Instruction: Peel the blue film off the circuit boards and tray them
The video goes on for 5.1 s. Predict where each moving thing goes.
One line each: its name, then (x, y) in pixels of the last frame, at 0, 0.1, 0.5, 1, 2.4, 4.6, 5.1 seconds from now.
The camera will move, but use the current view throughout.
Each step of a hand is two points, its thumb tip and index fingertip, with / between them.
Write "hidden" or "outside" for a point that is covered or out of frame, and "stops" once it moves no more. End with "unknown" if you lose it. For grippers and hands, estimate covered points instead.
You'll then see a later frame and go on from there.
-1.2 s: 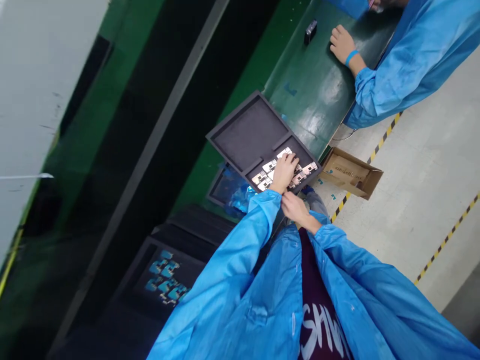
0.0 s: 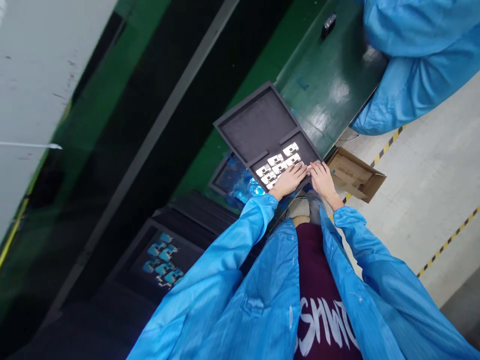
small copper circuit board: hidden hidden hidden hidden (194, 242) (310, 159) (310, 157)
left hand: (302, 180)/(311, 173) (299, 177)/(307, 167) (286, 167)/(292, 155) (280, 176)/(285, 164) (201, 237)/(206, 232) (304, 157)/(310, 157) (307, 158)/(312, 160)
right hand: (312, 175)/(306, 169) (311, 175)/(306, 168) (300, 158)/(294, 146) (295, 160)/(289, 151) (199, 242)/(217, 229) unknown

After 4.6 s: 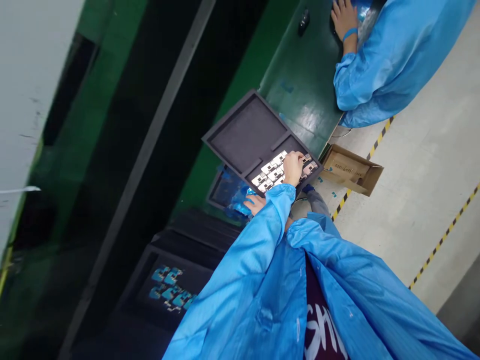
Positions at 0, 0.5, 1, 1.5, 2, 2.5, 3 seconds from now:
small copper circuit board: (305, 160) (305, 158) (293, 168) stops
small copper circuit board: (148, 293) (148, 293) (148, 293) (150, 287) (149, 299) (162, 278) (166, 271)
left hand: (299, 159)/(304, 158) (302, 159)/(307, 160) (190, 243)/(197, 230) (171, 275)/(174, 262) (164, 277)/(167, 266) (190, 259)/(194, 252) (197, 252)/(199, 241)

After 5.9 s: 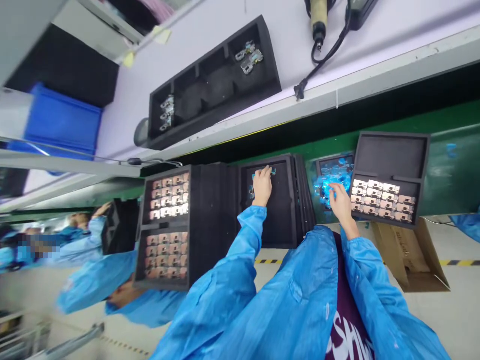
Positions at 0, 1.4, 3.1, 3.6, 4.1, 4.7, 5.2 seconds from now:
small copper circuit board: hidden (330, 191) (402, 193) (403, 195) (406, 191) stops

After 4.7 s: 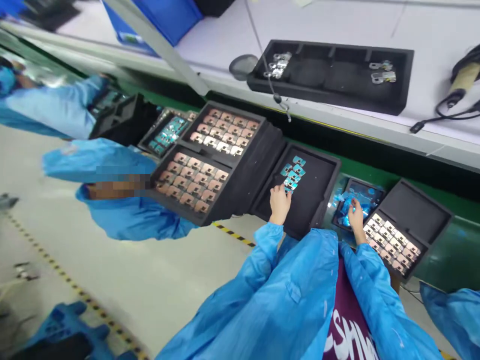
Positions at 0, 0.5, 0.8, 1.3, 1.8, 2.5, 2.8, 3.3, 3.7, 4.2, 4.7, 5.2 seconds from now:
small copper circuit board: (287, 189) (294, 196) (319, 199) (329, 200) (332, 209) (336, 196) (352, 204) (362, 211) (401, 206) (397, 192) (402, 190) (403, 190)
blue protective film piece: hidden hidden (319, 197) (347, 209) (349, 214) (359, 210) hidden hidden hidden hidden hidden hidden
left hand: (289, 192)/(288, 186) (297, 192)/(295, 192) (320, 202)/(319, 199) (329, 202)/(332, 197) (332, 208)/(334, 203) (337, 195)/(335, 193) (352, 205)/(350, 202) (359, 206)/(360, 205) (339, 194)/(341, 193) (326, 195)/(329, 194) (298, 181)/(295, 177) (296, 183)/(290, 176)
right hand: (351, 206)/(351, 198) (326, 197)/(327, 190) (322, 196)/(321, 197) (336, 198)/(333, 196) (341, 205)/(338, 204) (357, 210)/(355, 208) (356, 205)/(354, 205) (361, 209)/(362, 209) (400, 204)/(402, 206) (397, 192)/(402, 192) (401, 193)/(409, 192) (352, 207)/(352, 204)

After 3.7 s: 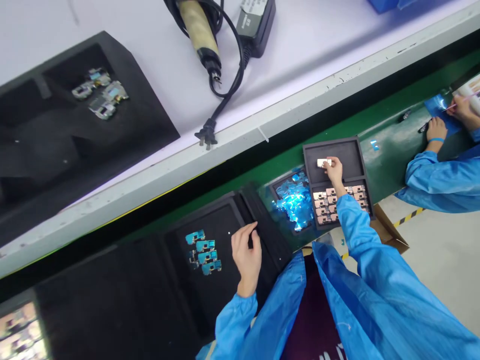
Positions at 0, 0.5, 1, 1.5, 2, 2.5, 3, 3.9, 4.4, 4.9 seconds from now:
small copper circuit board: (324, 163) (313, 152) stops
small copper circuit board: (208, 257) (208, 257) (207, 256) (210, 254) (243, 248) (254, 247) (263, 253) (259, 236) (276, 224) (289, 216)
blue protective film piece: hidden hidden hidden hidden (240, 248) (252, 249) (281, 245) (289, 257) (297, 202) hidden
left hand: (255, 231)/(259, 224) (245, 247)/(250, 238) (210, 259)/(205, 255) (219, 252)/(203, 255) (230, 258)/(229, 251) (249, 254)/(252, 252) (258, 259)/(260, 247) (253, 241)/(254, 234) (277, 234)/(272, 222) (295, 227)/(290, 211)
right hand: (322, 162)/(325, 160) (313, 151)/(317, 147) (315, 151)/(319, 146) (285, 219)/(285, 211) (238, 259)/(244, 251) (254, 250)/(250, 249) (265, 245)/(258, 245) (283, 254)/(279, 257) (295, 205)/(292, 204) (291, 207)/(295, 205)

